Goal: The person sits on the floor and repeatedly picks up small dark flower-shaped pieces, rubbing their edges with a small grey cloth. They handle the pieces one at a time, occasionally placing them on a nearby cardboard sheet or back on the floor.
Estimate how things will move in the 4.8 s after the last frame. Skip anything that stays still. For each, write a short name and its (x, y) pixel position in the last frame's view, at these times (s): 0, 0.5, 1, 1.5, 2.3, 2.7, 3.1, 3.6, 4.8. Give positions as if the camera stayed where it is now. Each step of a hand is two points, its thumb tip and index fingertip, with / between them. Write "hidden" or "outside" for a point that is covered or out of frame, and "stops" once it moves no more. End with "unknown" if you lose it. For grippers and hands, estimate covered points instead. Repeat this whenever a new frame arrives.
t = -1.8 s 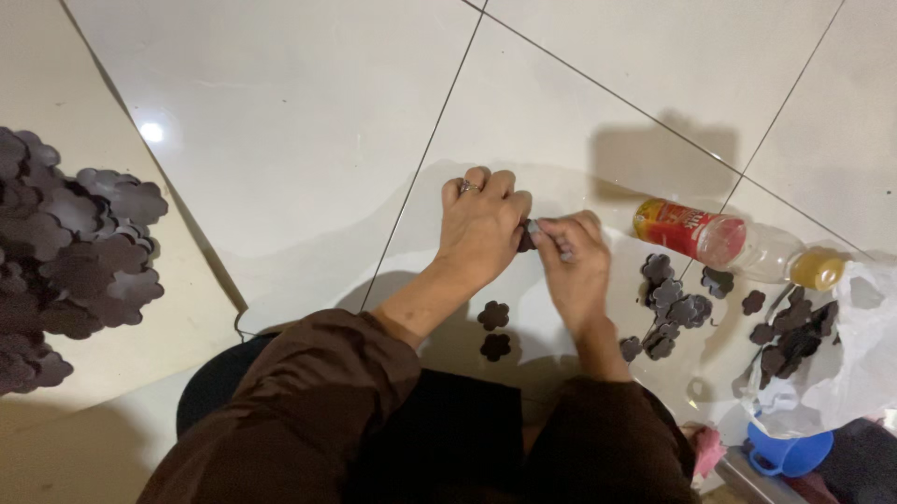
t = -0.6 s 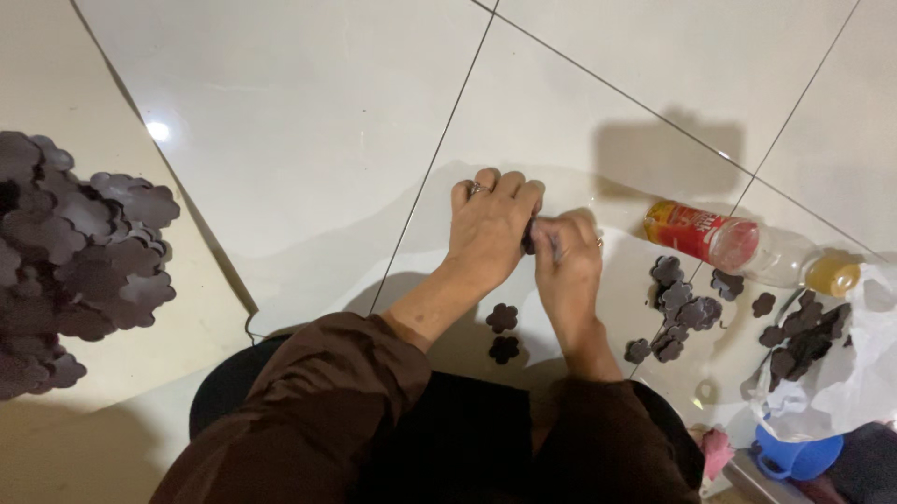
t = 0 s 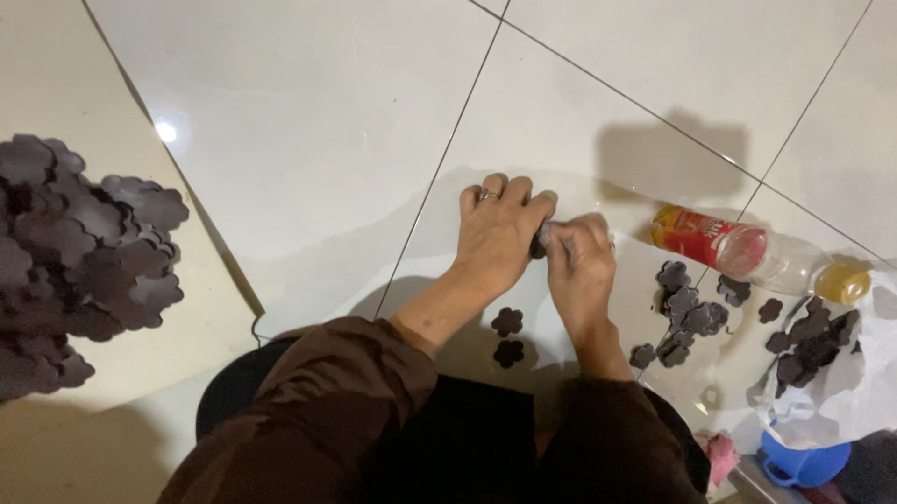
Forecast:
small grey cloth: (545, 231) (577, 220) (590, 233) (544, 248) (524, 263) (531, 254) (531, 237) (520, 269) (546, 221)
left hand: (536, 233)/(547, 210) (541, 233)/(565, 222) (534, 239)/(550, 213) (541, 229)/(550, 214) (523, 217)/(526, 219) (515, 216)/(518, 221) (518, 220)/(516, 222) (518, 211)/(519, 220) (512, 234)/(529, 155)
right hand: (547, 239)/(552, 240) (580, 215)/(583, 222) (592, 234)/(599, 235) (540, 256)/(543, 249) (525, 268)/(532, 264) (524, 243)/(528, 247) (526, 245)/(532, 242) (519, 274)/(523, 271) (547, 232)/(549, 223)

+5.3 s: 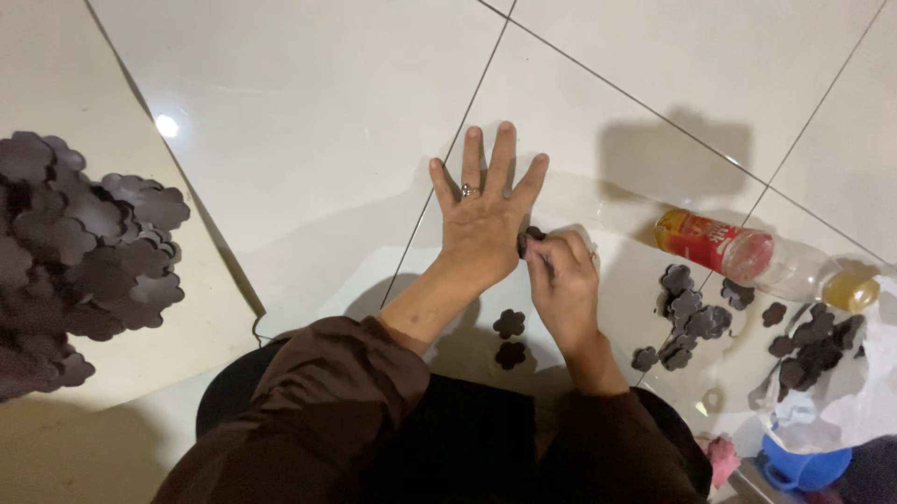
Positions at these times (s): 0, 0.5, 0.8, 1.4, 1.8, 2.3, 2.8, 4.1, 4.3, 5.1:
small grey cloth: (531, 244) (536, 238) (572, 223) (581, 305) outside outside outside outside (682, 393) (605, 315)
dark flower-shaped piece: (530, 239) (529, 242) (534, 244) (532, 281) (513, 343) (460, 382) (399, 401) (609, 406) (577, 360) (559, 306)
left hand: (510, 228)/(542, 160) (524, 231)/(552, 176) (522, 227)/(556, 201) (532, 271)/(536, 273) (495, 345)/(530, 328) (473, 391)/(470, 371) (398, 407)/(404, 363) (613, 412)/(634, 377) (575, 367)/(591, 339) (533, 336)/(530, 312)
right hand: (528, 247)/(534, 243) (538, 242)/(545, 240) (579, 216)/(574, 226) (586, 306)/(591, 304) outside outside outside outside (686, 395)/(681, 382) (608, 316)/(613, 310)

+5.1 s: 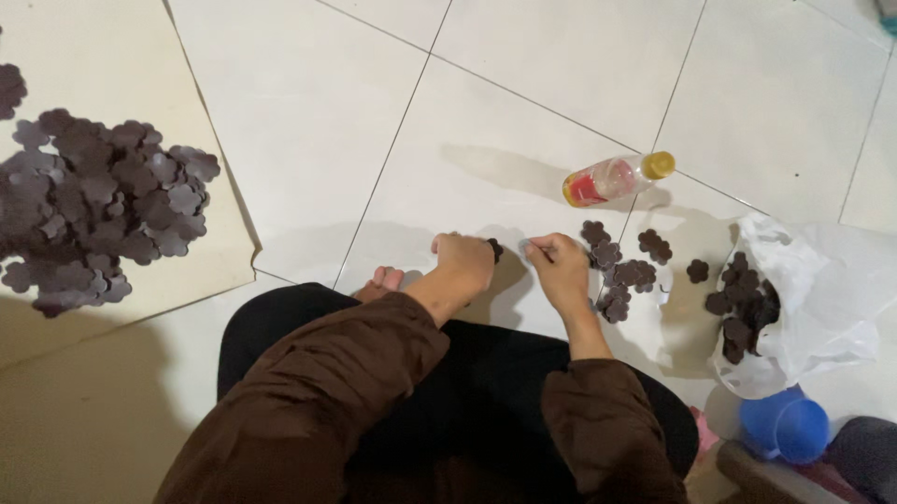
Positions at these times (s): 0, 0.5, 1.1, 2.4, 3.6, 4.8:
small grey cloth: (527, 248) (491, 250) (484, 246) (491, 244) (537, 256) (559, 293)
left hand: (474, 274)/(473, 260) (462, 302)/(459, 282) (461, 310)/(456, 296) (462, 321)/(479, 272) (480, 245)/(483, 228) (117, 167)/(71, 138)
right hand: (528, 247)/(534, 245) (493, 252)/(497, 249) (489, 245)/(492, 244) (493, 242)/(501, 247) (538, 255)/(540, 252) (559, 279)/(559, 275)

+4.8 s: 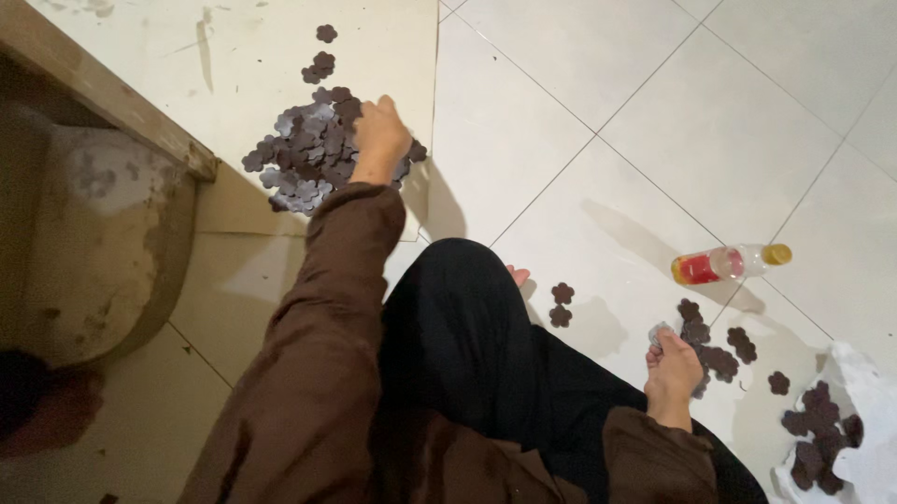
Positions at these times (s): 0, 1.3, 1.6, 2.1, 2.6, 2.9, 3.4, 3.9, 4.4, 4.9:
small grey cloth: (659, 335) (637, 293) (645, 295) (635, 300) (605, 289) (603, 288) (606, 288) (601, 292) (602, 288) (596, 284)
dark flower-shaped piece: (562, 293) hidden hidden hidden (600, 286) stops
left hand: (416, 122)/(399, 98) (591, 288)/(591, 287) (590, 288)/(592, 290) (591, 306)/(600, 291) (564, 322)/(563, 304) (561, 319)/(557, 307) (557, 323)/(558, 306) (558, 329)/(551, 317) (567, 326)/(561, 310) (558, 329)/(551, 318)
right hand: (663, 322)/(663, 320) (638, 287)/(642, 287) (646, 287)/(648, 289) (639, 296)/(639, 296) (607, 293)/(610, 293) (604, 292)/(608, 294) (610, 291)/(614, 294) (602, 293)/(607, 300) (604, 291)/(611, 291) (599, 284)/(603, 284)

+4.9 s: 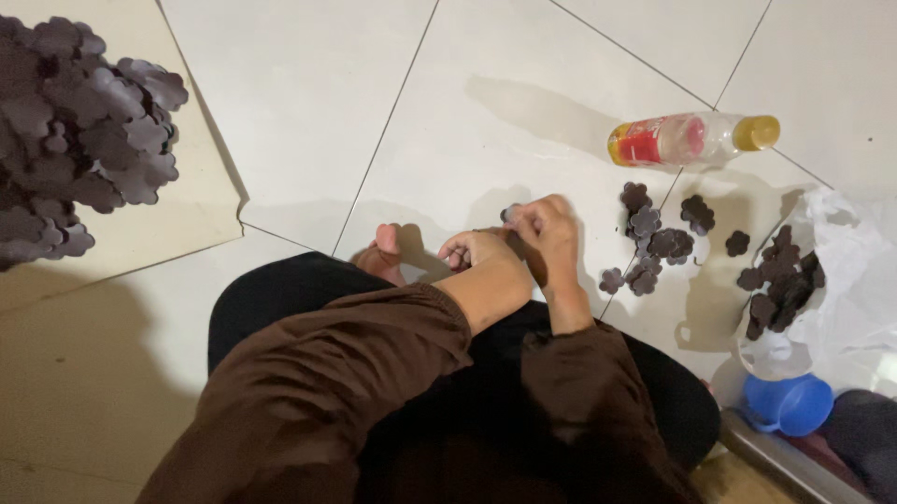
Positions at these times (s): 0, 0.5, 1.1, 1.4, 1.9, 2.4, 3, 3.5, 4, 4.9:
small grey cloth: (510, 214) (514, 225) (532, 210) (524, 215) (517, 215) (524, 224) (575, 211) (568, 204) (583, 195) (599, 192)
left hand: (472, 298)/(462, 282) (476, 294)/(492, 237) (475, 289)/(496, 230) (472, 297)/(474, 269) (471, 295)/(503, 230) (482, 294)/(476, 271) (520, 212)/(528, 198) (532, 208)/(534, 206) (578, 204)/(575, 195) (589, 199)/(582, 190)
right hand: (513, 215)/(519, 213) (515, 225)/(525, 223) (531, 207)/(541, 212) (529, 213)/(535, 214) (517, 215)/(527, 222) (522, 226)/(530, 230) (588, 210)/(590, 210) (582, 208)/(578, 198) (582, 207)/(586, 192) (596, 201)/(607, 181)

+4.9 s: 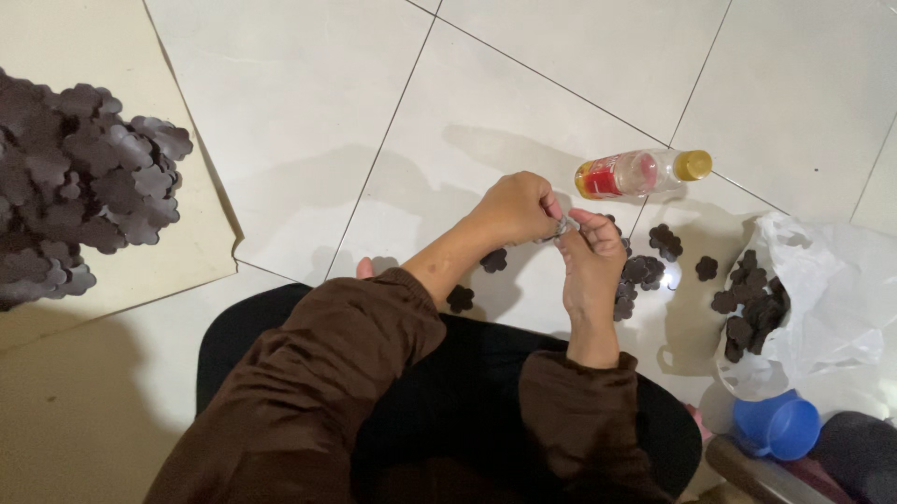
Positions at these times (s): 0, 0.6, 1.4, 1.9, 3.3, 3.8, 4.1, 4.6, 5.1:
small grey cloth: (565, 221) (558, 207) (561, 209) (531, 272) (530, 236) (527, 232) (495, 238) (497, 236) (505, 249)
dark flower-shaped piece: (493, 259) (493, 259) (493, 259) (493, 259) (493, 249) (489, 232) stops
left hand: (555, 227)/(549, 220) (551, 216)/(557, 200) (551, 216)/(551, 198) (509, 268)/(527, 264) (481, 292)/(490, 266) (471, 270)/(475, 242) (464, 283)/(474, 247) (459, 307)/(479, 237) (458, 301)/(479, 239)
right hand: (565, 230)/(572, 212) (561, 221)/(562, 201) (567, 219)/(563, 203) (539, 268)/(538, 270) (530, 238)/(532, 222) (524, 233)/(528, 226) (498, 242)/(500, 235) (498, 240)/(504, 239) (494, 245)/(504, 246)

